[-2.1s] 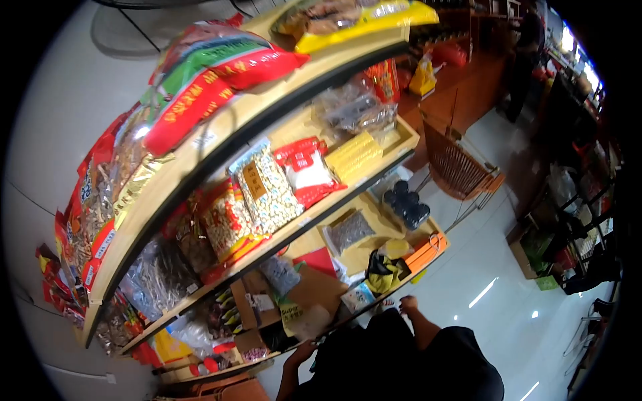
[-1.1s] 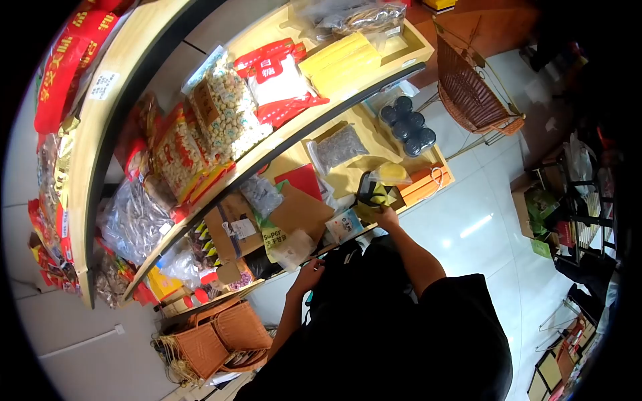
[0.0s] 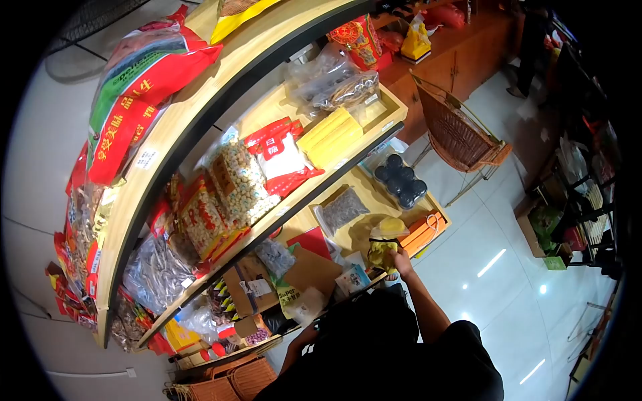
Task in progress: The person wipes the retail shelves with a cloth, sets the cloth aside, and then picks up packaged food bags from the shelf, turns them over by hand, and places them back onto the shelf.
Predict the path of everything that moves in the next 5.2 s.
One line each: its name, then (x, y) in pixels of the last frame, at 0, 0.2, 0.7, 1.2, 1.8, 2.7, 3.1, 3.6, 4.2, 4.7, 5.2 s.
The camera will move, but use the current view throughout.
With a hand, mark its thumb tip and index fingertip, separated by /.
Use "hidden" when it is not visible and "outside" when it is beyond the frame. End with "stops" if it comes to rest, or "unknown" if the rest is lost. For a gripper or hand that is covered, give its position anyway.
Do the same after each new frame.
yellow cloth with black trim: (382, 253) (377, 256) (384, 262) (374, 277) (386, 284) (407, 276) (401, 276) stops
smartphone with blue screen: hidden hidden (309, 339) (300, 341) (310, 345) (326, 346) (325, 346) (321, 346) (325, 342) hidden hidden
left hand: (326, 331)/(323, 322) (328, 332)/(326, 316) (311, 352)/(306, 330) (301, 354)/(300, 332) (311, 357)/(309, 336) (324, 359)/(326, 337) (323, 359)/(325, 336) (319, 360)/(322, 336) (327, 345)/(324, 331) (332, 336)/(323, 328) (332, 334)/(326, 329)
right hand: (389, 248)/(387, 249) (382, 250)/(382, 250) (385, 258)/(386, 257) (373, 274)/(375, 274) (388, 281)/(388, 281) (408, 271)/(407, 271) (403, 270)/(403, 270) (400, 271)/(400, 271) (398, 273)/(399, 273) stops

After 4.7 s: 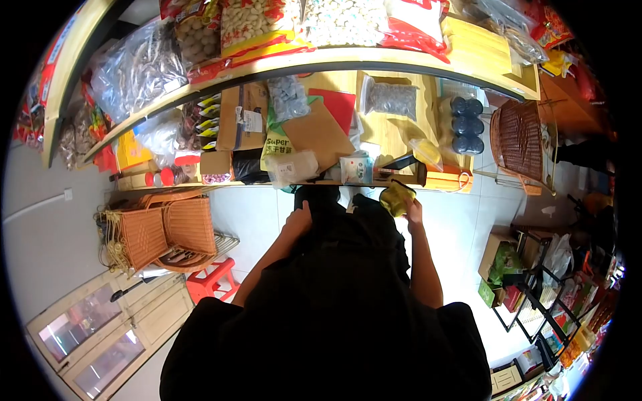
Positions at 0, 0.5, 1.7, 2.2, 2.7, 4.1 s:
yellow cloth with black trim: (397, 198) (399, 200) (403, 165) (376, 151) (405, 131) (366, 172)
left hand: (308, 217)/(302, 202) (309, 215)/(305, 205) (312, 172)/(314, 160) (349, 151)/(339, 151) (354, 118)/(345, 110) (349, 173)/(365, 148)
right hand: (405, 196)/(402, 195) (406, 198)/(402, 197) (411, 163)/(405, 158) (411, 147)/(409, 151) (440, 137)/(436, 136) (410, 169)/(379, 172)

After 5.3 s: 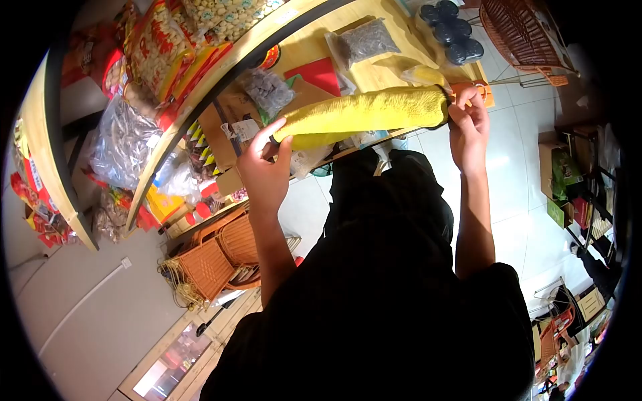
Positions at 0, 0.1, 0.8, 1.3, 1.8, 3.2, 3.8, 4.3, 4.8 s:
yellow cloth with black trim: (361, 113) (360, 120) (356, 142) (352, 126) (346, 116) (353, 107) stops
clear bag of dark seeds: (365, 41) (365, 41) (365, 41) (365, 41) (365, 41) (336, 114) hidden hidden hidden
left hand: (288, 139)/(283, 120) (288, 139)/(286, 125) (299, 137)/(299, 130) (299, 122)/(295, 119) (310, 111)/(306, 109) (310, 128)/(282, 98) unknown
right hand: (453, 108)/(458, 102) (443, 115)/(451, 95) (405, 118)/(405, 112) (388, 103)/(391, 99) (372, 91)/(379, 79) (378, 131)/(386, 100) unknown

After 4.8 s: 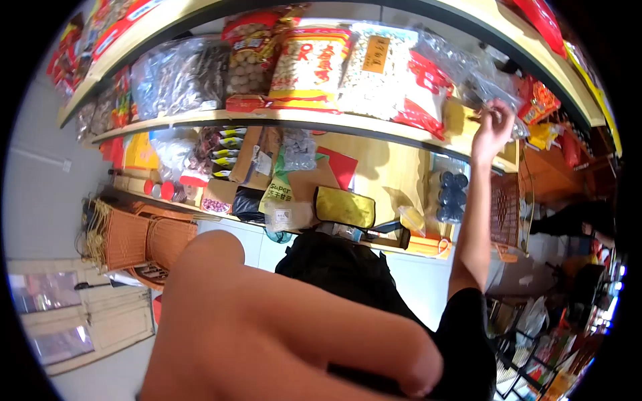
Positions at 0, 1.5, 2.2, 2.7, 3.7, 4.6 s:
yellow cloth with black trim: (345, 208) (370, 172) (376, 139) (382, 142) (404, 176) (395, 196)
left hand: (427, 339)/(438, 298) (358, 157)/(361, 149) (371, 146)/(372, 130) (383, 150)/(382, 134) (411, 182)/(415, 167) (390, 213)/(401, 198)
right hand: (487, 108)/(495, 100) (387, 192)/(397, 192) (376, 160)/(388, 154) (374, 163)/(386, 159) (391, 255)/(391, 253) (390, 257)/(386, 256)

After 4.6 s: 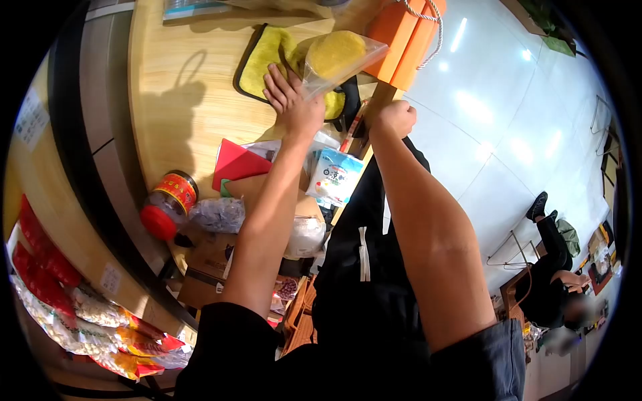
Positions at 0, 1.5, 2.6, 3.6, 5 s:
yellow cloth with black trim: (286, 72) (192, 104) (226, 170) stops
left hand: (319, 88)/(288, 66) (201, 100)/(178, 93) (260, 221)/(249, 211) unknown
right hand: (406, 106)/(401, 107) (406, 107)/(402, 108) (406, 104)/(400, 107) (475, 128)/(469, 124) (449, 142)/(441, 135)

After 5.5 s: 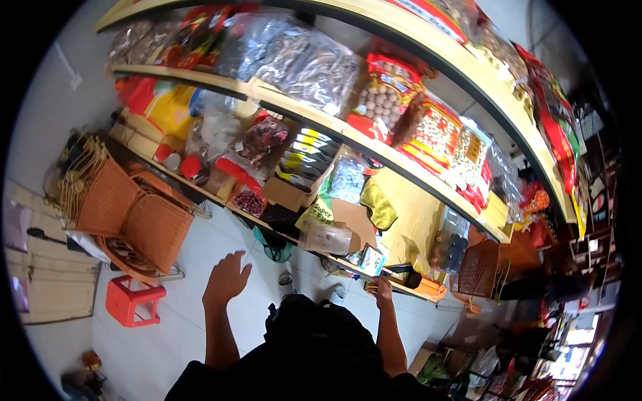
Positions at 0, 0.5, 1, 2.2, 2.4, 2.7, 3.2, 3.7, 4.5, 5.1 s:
red bag of dried longans: (386, 92) (386, 92) (386, 92) (386, 92) (386, 92) (381, 102) (379, 102) (386, 98) (383, 102) (372, 133)
brown snack packet: hidden hidden hidden (409, 118) (409, 118) (409, 118) (409, 118) (414, 94) (420, 76) (404, 65)
left hand: (248, 266)/(241, 254) (282, 274)/(278, 262) (387, 218)/(388, 207) (394, 147)/(394, 134) (399, 140)/(400, 128) (368, 116)/(361, 101) (373, 123)/(352, 100) (380, 81)/(367, 70) (382, 56)/(370, 50) (336, 162)/(329, 146)
right hand: (376, 278)/(373, 277) (368, 262)/(365, 260) (423, 247)/(420, 243) (437, 187)/(453, 173) (437, 179)/(452, 167) (410, 180)/(413, 167) (368, 155)/(380, 134) (389, 120)/(393, 101) (421, 61)/(418, 61) (387, 157)/(406, 143)

